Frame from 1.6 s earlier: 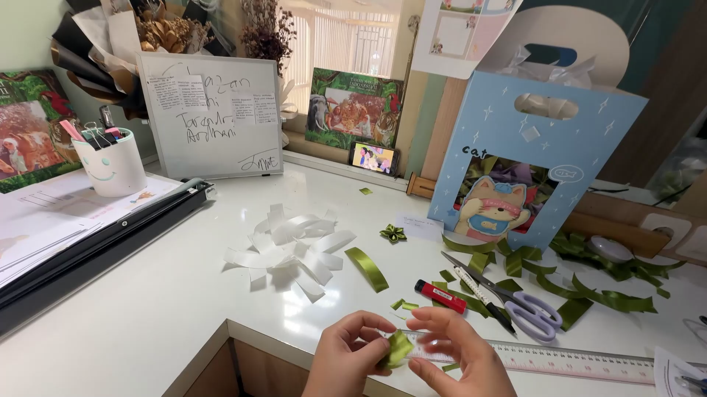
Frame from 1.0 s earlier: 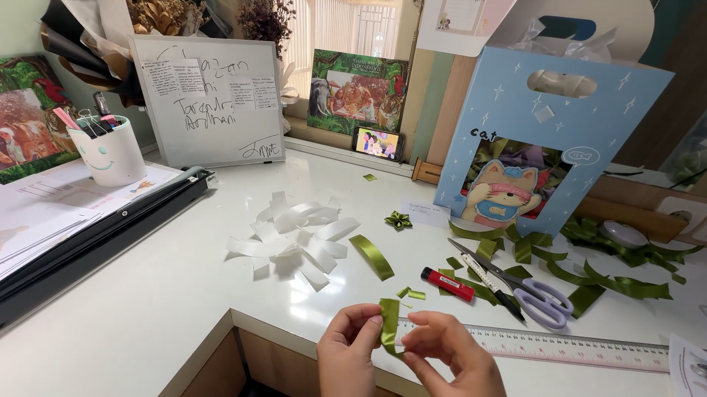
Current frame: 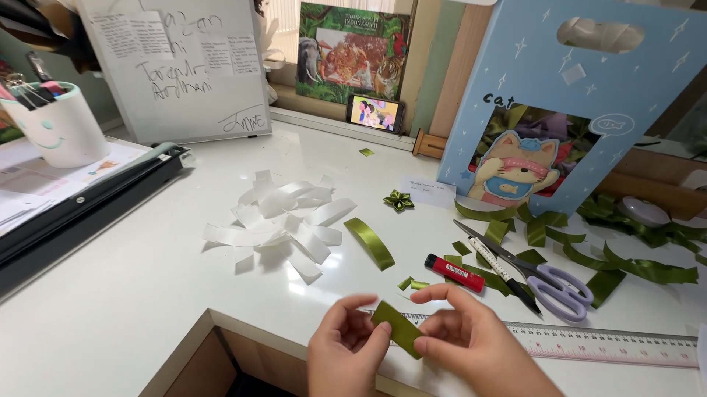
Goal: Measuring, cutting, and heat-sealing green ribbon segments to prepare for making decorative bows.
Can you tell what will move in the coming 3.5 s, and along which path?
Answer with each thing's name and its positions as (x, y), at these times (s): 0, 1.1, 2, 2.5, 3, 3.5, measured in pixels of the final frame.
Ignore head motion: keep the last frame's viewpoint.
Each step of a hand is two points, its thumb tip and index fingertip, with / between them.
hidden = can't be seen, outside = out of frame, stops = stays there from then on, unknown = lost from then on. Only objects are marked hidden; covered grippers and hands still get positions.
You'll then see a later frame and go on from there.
green satin ribbon strip: (398, 329) (415, 342) (416, 345) stops
left hand: (384, 327)/(377, 302) (414, 348)/(414, 342) (440, 349)/(429, 335) (437, 343)/(433, 335) (438, 348)/(430, 340) (442, 348)/(429, 335)
right hand: (414, 340)/(408, 304) (424, 345)/(423, 312) (445, 335)/(444, 297) (445, 335)/(444, 299) (447, 336)/(445, 299) (449, 339)/(445, 301)

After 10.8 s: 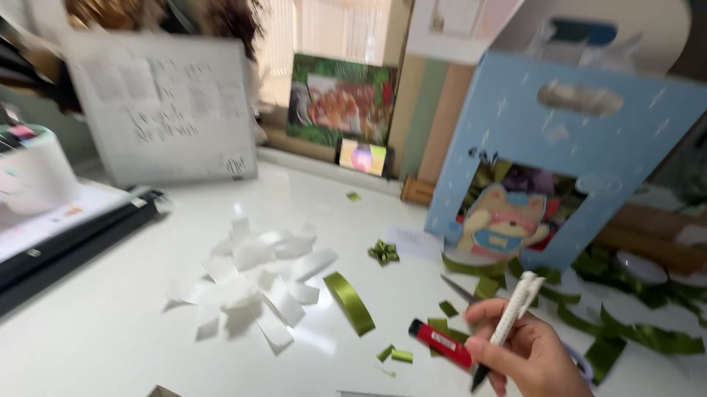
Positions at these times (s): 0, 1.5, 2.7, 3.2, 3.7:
white polka-dot pen: (506, 326) (471, 358) (473, 354) (486, 324) (618, 354)
right hand: (474, 330)/(466, 317) outside outside (488, 335)/(491, 280) (533, 315)/(531, 276)

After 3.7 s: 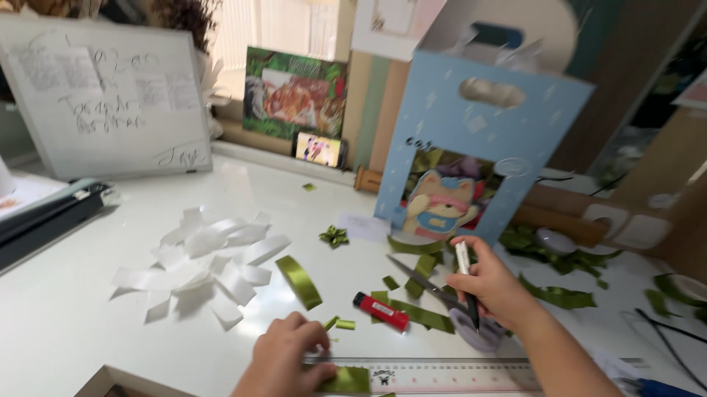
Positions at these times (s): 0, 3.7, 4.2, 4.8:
green satin ribbon strip: (340, 379) (313, 367) (311, 376) (276, 360)
white polka-dot pen: (466, 282) (505, 303) stops
lavender-handled scissors: (451, 303) hidden hidden (462, 321)
left hand: (336, 370)/(325, 356) (304, 378)/(321, 390) (307, 376)/(324, 390) (283, 340)/(296, 357)

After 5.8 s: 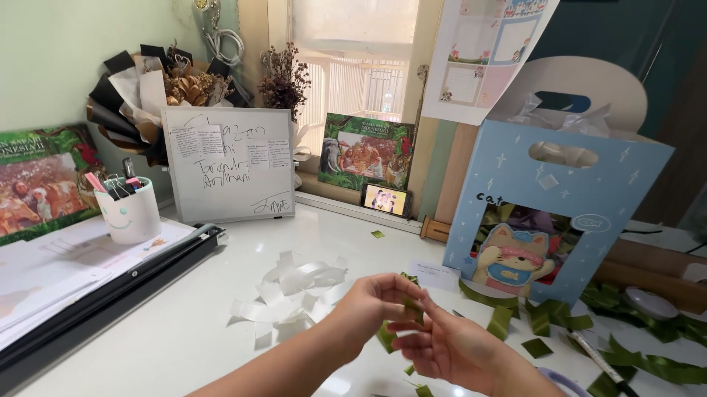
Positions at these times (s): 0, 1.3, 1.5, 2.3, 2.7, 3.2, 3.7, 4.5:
green satin ribbon strip: (409, 309) (390, 337) (388, 332) (390, 346) (394, 354) (394, 363) (393, 366) (396, 354)
left hand: (403, 317)/(422, 298) (386, 334)/(399, 347) (383, 333)/(386, 335) (386, 341)/(390, 348) (391, 348)/(397, 357) (403, 345)/(398, 361) (394, 349)/(394, 367) (392, 341)/(393, 357)
right hand: (423, 292)/(389, 329) (403, 337)/(390, 330) (402, 336)/(389, 328) (399, 337)/(398, 336) (397, 348)/(389, 344) (394, 351)/(394, 351) (395, 357)/(394, 355) (398, 340)/(399, 335)

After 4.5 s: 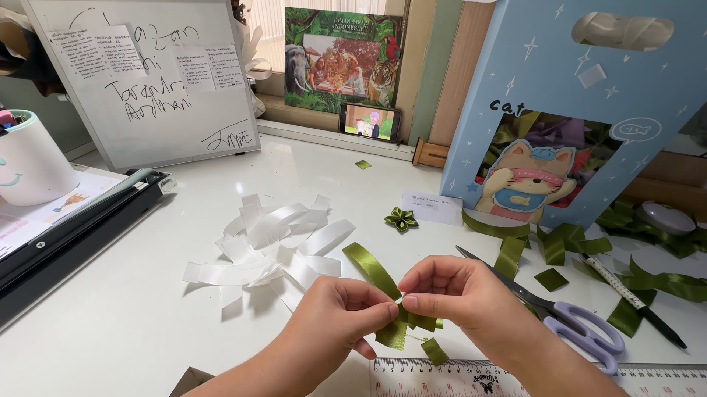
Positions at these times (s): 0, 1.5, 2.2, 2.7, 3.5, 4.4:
green satin ribbon strip: (402, 321) (393, 319) (394, 314) (391, 310) (396, 324) (392, 288)
left hand: (397, 308)/(398, 327) (378, 313)/(398, 326) (371, 310)/(395, 319) (372, 306)/(391, 314) (384, 312)/(398, 328) (378, 257)/(390, 300)
right hand: (402, 301)/(404, 294) (396, 306)/(391, 303) (418, 327)/(380, 299) (415, 311)/(387, 288) (399, 315)/(394, 314) (412, 306)/(401, 305)

